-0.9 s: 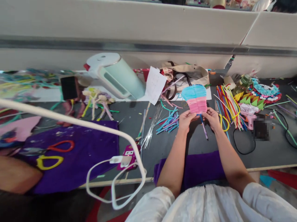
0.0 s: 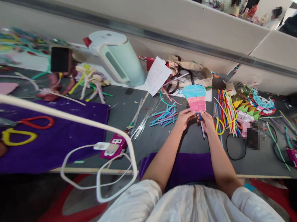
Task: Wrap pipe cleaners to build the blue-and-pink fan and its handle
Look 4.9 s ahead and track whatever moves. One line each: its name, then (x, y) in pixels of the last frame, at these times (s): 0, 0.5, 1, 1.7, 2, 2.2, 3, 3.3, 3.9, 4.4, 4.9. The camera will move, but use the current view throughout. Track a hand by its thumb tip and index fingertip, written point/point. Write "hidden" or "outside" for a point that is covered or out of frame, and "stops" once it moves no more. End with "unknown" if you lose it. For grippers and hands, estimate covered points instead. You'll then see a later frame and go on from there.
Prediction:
blue-and-pink pipe cleaner fan: (196, 99) (194, 98) (203, 109) (207, 114) (208, 115) (208, 118) (204, 121) (201, 115) (199, 113) (200, 112) (201, 111)
left hand: (196, 112)/(195, 111) (194, 110)/(195, 108) (200, 116)/(200, 114) (203, 123)/(203, 118) (204, 124)/(205, 120) (203, 124)/(204, 121) (199, 116)/(200, 120) (195, 112)/(197, 114) (194, 111)/(195, 114) (195, 112)/(195, 115) (197, 113)/(197, 114)
right hand: (201, 113)/(200, 114) (198, 113)/(198, 113) (216, 108)/(212, 114) (222, 109)/(216, 112) (222, 109)/(217, 108) (224, 109)/(218, 110) (218, 109)/(214, 113) (213, 111)/(209, 116) (208, 112)/(205, 118) (210, 112)/(205, 115) (210, 112)/(206, 113)

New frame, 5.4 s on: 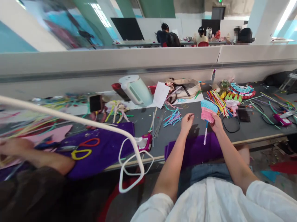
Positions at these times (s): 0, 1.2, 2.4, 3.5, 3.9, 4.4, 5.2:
blue-and-pink pipe cleaner fan: (208, 111) (205, 119) (202, 118) (200, 118) (202, 117) (201, 117) (193, 114)
left hand: (196, 116)/(194, 114) (196, 128)/(196, 127) (201, 127)/(200, 125) (195, 118)/(196, 121) (199, 118)/(200, 120) (200, 119)/(201, 120) (193, 117)/(193, 115)
right hand: (211, 113)/(210, 112) (208, 120)/(208, 117) (206, 121)/(204, 120) (207, 119)/(206, 122) (208, 119)/(206, 120) (205, 117)/(204, 118) (209, 114)/(208, 114)

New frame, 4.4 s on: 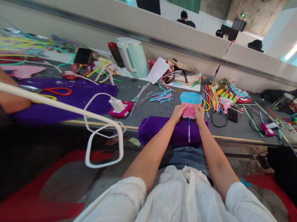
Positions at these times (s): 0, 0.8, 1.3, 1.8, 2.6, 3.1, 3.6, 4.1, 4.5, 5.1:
blue-and-pink pipe cleaner fan: (190, 105) (183, 100) (177, 92) (183, 89) (189, 87) (184, 86) (183, 83) (182, 84) (181, 82) (181, 81)
left hand: (188, 105)/(189, 108) (182, 102)/(183, 101) (175, 93)/(177, 92) (182, 88)/(183, 91) (189, 88)/(188, 89) (182, 91)/(182, 88) (175, 84)/(179, 84) (178, 84)/(181, 85) (183, 90)/(182, 83) (182, 91)/(181, 84)
right hand: (194, 105)/(193, 107) (199, 104)/(199, 105) (184, 104)/(183, 105) (191, 88)/(186, 91) (200, 87)/(195, 90) (211, 91)/(211, 92) (211, 94)/(210, 94) (203, 89)/(203, 91) (188, 89)/(188, 94) (188, 88)/(188, 93)

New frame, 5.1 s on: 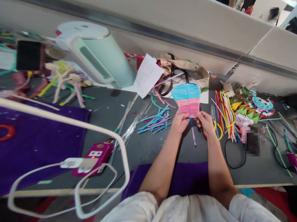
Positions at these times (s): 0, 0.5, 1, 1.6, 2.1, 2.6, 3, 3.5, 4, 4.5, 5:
blue-and-pink pipe cleaner fan: (187, 101) (187, 101) (187, 102) (186, 102) (186, 102) (186, 102) (187, 102) (186, 102) (187, 102) (188, 103) (193, 105)
long pink pipe cleaner: hidden hidden hidden hidden hidden hidden hidden hidden (232, 108) (223, 100) (206, 132)
left hand: (189, 115)/(187, 103) (180, 106)/(185, 102) (169, 105)/(182, 100) (168, 106)/(182, 100) (169, 106)/(182, 100) (169, 106)/(182, 100) (169, 106)/(183, 101) (169, 106)/(183, 101) (170, 105)/(183, 100) (172, 104)/(185, 100) (177, 103)/(189, 101)
right hand: (198, 114)/(197, 117) (198, 113)/(196, 116) (235, 115)/(234, 114) (230, 120)/(230, 118) (232, 117)/(232, 115) (232, 119)/(231, 116) (225, 115)/(224, 115) (232, 120)/(230, 120) (235, 113)/(234, 111) (237, 113)/(235, 112) (219, 110)/(216, 115)

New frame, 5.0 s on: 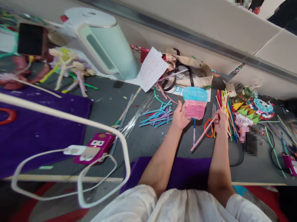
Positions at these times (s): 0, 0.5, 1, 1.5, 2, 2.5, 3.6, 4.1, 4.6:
blue-and-pink pipe cleaner fan: (195, 102) (196, 103) (206, 104) (196, 98) (194, 93) (196, 94) (197, 96) stops
long pink pipe cleaner: (207, 129) (202, 127) (203, 125) (211, 127) (218, 108) (221, 110) (221, 113) (224, 112) (226, 110)
left hand: (180, 99)/(192, 98) (180, 100)/(193, 100) (202, 113)/(204, 110) (197, 109)/(196, 107) (194, 107)/(193, 106) (197, 109)/(195, 107) (200, 113)/(198, 108) stops
right hand: (221, 109)/(218, 114) (211, 109)/(210, 115) (214, 109)/(215, 114) (217, 109)/(217, 107) (223, 109)/(221, 111) (214, 108)/(212, 110) (205, 110)/(205, 112) (204, 110)/(205, 112) (203, 111)/(203, 111)

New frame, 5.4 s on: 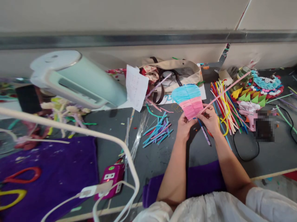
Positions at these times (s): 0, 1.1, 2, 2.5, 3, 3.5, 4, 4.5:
blue-and-pink pipe cleaner fan: (189, 101) (187, 100) (184, 94) (173, 90) (189, 92) (188, 101) (197, 106) (186, 93)
long pink pipe cleaner: (221, 94) (212, 109) (177, 115) (181, 113) (192, 111) (191, 114) stops
left hand: (199, 120)/(194, 111) (196, 118)/(190, 112) (186, 113)/(183, 114) (182, 112)/(179, 113) (191, 113)/(190, 112) (188, 113)/(187, 113) (195, 113)/(192, 114) (191, 117)/(188, 115)
right hand: (197, 115)/(199, 115) (212, 108)/(210, 109) (200, 115)/(196, 114) (191, 116)/(189, 118) (198, 108)/(197, 109) (197, 114)/(196, 115) (197, 113)/(195, 114) (200, 113)/(198, 114)

